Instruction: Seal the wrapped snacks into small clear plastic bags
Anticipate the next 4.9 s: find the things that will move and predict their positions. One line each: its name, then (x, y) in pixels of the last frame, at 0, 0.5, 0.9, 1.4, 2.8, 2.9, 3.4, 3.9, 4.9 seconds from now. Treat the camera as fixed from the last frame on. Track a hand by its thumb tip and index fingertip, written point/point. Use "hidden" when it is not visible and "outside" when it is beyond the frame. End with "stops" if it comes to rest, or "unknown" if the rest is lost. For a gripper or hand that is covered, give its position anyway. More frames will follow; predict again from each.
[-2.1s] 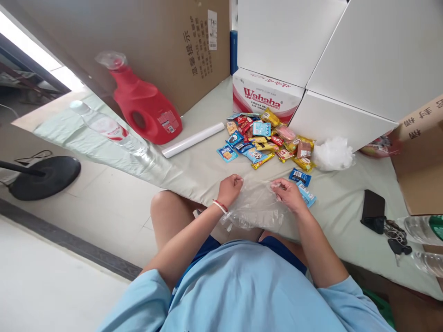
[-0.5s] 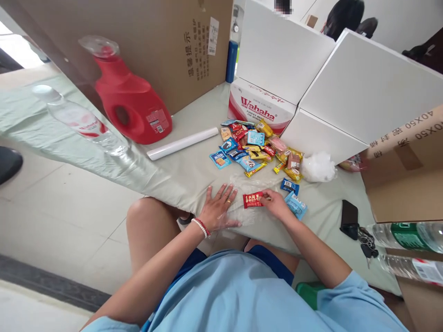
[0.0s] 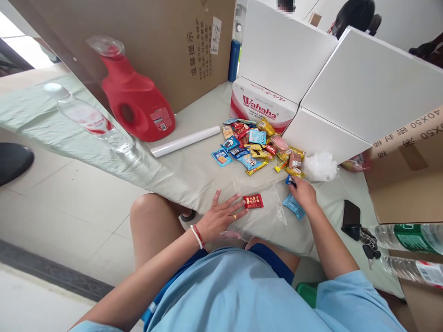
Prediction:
clear plastic bag: (258, 210) (258, 210) (258, 210) (257, 209) (245, 201) (244, 202) (264, 201) (264, 203) (250, 208)
dark blue snack packet: (291, 182) (248, 202) (250, 207) (255, 208) (250, 203) (249, 203) (259, 205) (259, 205) (250, 201)
left hand: (240, 237)/(247, 208) (232, 232)/(235, 199) (226, 220)/(232, 199) (224, 217)/(224, 215) (230, 196)/(227, 183) (228, 195)/(226, 186) (252, 205)/(259, 204) (256, 218)/(263, 215) (248, 207)/(251, 209)
right hand: (291, 185)/(292, 177) (249, 209)/(244, 196) (249, 214)/(246, 197) (272, 221)/(266, 222) (253, 212)/(243, 213) (253, 212)/(243, 213) (267, 209)/(258, 203) (266, 201)/(264, 204) (250, 210)/(244, 199)

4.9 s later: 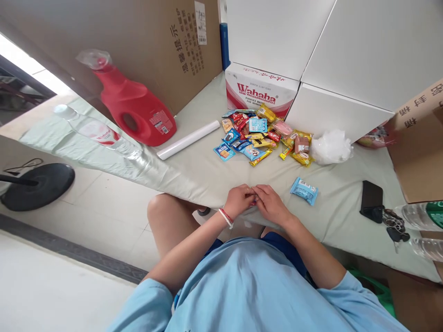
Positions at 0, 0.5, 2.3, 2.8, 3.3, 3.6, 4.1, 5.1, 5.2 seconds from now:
clear plastic bag: (254, 197) (248, 189) (374, 136) (379, 137) stops
clear plastic bag: hidden hidden hidden hidden (352, 144) (269, 189) (260, 198) (254, 206) (259, 208)
left hand: (254, 197)/(258, 198) (241, 190)/(240, 181) (240, 193)/(246, 189) (240, 195)/(246, 192) (239, 196)/(244, 193) (267, 201)/(261, 190) (259, 196)/(257, 195) (247, 196)/(247, 206) (244, 195)/(242, 207)
right hand: (256, 199)/(249, 189) (254, 194)/(249, 184) (384, 132)/(392, 134) (350, 148)/(351, 151) (357, 138)/(354, 143) (282, 187)/(282, 187) (267, 199)/(267, 199) (266, 209)/(263, 207) (271, 199)/(268, 200)

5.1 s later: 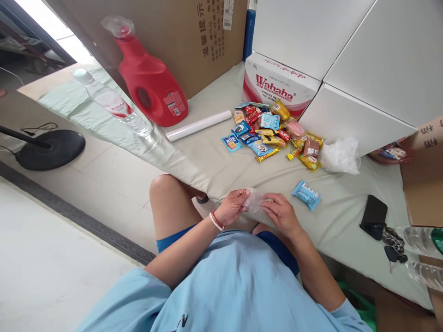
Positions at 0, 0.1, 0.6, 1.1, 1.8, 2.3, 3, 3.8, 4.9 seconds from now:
clear plastic bag: (254, 201) (259, 205) (275, 205) (279, 199) (288, 196) (289, 193) (268, 193) (284, 202) (258, 202)
left hand: (250, 190)/(247, 201) (246, 189)/(242, 201) (276, 207)/(268, 206) (263, 208)/(262, 194) (289, 221)/(286, 218) (292, 223)/(289, 214) (226, 201)/(231, 200) (281, 198)/(278, 205) (236, 176)/(234, 185)
right hand: (266, 207)/(263, 204) (272, 197)/(270, 198) (284, 191)/(278, 192) (296, 195)/(292, 195) (304, 197)/(302, 198) (306, 203)/(303, 201) (304, 199)/(304, 203) (311, 196)/(303, 195) (284, 195)/(286, 197)

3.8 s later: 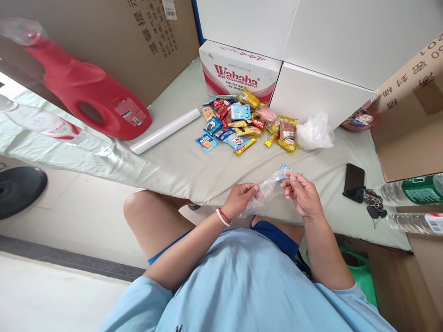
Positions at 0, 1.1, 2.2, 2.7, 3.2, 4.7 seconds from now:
clear plastic bag: (266, 190) (241, 196) (240, 181) (250, 181) stops
light blue snack packet: (288, 173) (288, 173) (288, 173) (288, 173) (299, 164) (232, 188)
blue cracker packet: (207, 142) (207, 142) (207, 142) (207, 142) (207, 142) (238, 171)
left hand: (261, 186)/(262, 194) (214, 176)/(214, 185) (218, 197)/(225, 202) (232, 168)/(234, 171) (232, 199)/(224, 195) (197, 210)/(207, 209)
right hand: (288, 178)/(283, 178) (263, 183)/(267, 185) (233, 168)/(227, 155) (228, 235)/(220, 236) (293, 170)/(299, 158) (240, 163)/(233, 163)

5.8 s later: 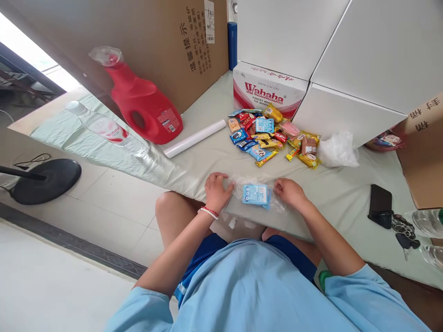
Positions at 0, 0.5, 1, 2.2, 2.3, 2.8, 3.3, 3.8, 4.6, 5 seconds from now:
clear plastic bag: (255, 196) (261, 193) (248, 193) (261, 198) (259, 196) (259, 197) (252, 197) (260, 193) (270, 202) (267, 201)
light blue snack packet: (256, 197) (255, 196) (243, 194) (264, 201) (263, 200) (259, 199) (251, 199) (259, 194) (272, 203) (268, 203)
blue cracker packet: (255, 193) (250, 191) (243, 191) (261, 194) (259, 194) (257, 195) (249, 194) (258, 189) (272, 199) (267, 198)
left hand: (232, 183)/(228, 178) (242, 184)/(233, 160) (238, 184)/(241, 180) (257, 200)/(261, 196) (258, 201)/(262, 198) (253, 203)/(261, 190) (251, 197)/(247, 185) (264, 196)/(265, 201) (266, 205)/(270, 206) (263, 218)/(274, 205)
right hand: (277, 188)/(275, 188) (251, 173)/(248, 174) (251, 194)/(243, 192) (271, 212)/(266, 208) (266, 223)/(265, 212) (271, 209)/(263, 210) (256, 195)/(256, 196) (265, 200)/(263, 202) (274, 210)/(265, 207) (269, 203)/(267, 199)

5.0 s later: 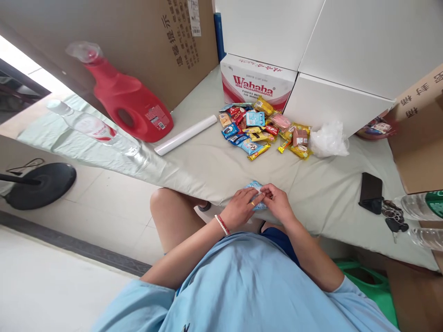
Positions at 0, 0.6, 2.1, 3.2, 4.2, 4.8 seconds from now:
clear plastic bag: (257, 193) (285, 188) hidden (367, 126) stops
light blue snack packet: (257, 194) (284, 189) hidden (367, 126) stops
blue cracker packet: (256, 189) (285, 185) hidden (367, 126) stops
clear plastic bag: hidden hidden hidden (262, 188) (253, 197) (257, 201)
left hand: (255, 210)/(265, 196) (278, 181)/(274, 182) (253, 188)/(255, 182) (251, 183)/(247, 190) (257, 195)/(254, 198) (257, 194)/(255, 199)
right hand: (260, 195)/(259, 192) (281, 193)/(280, 186) unknown

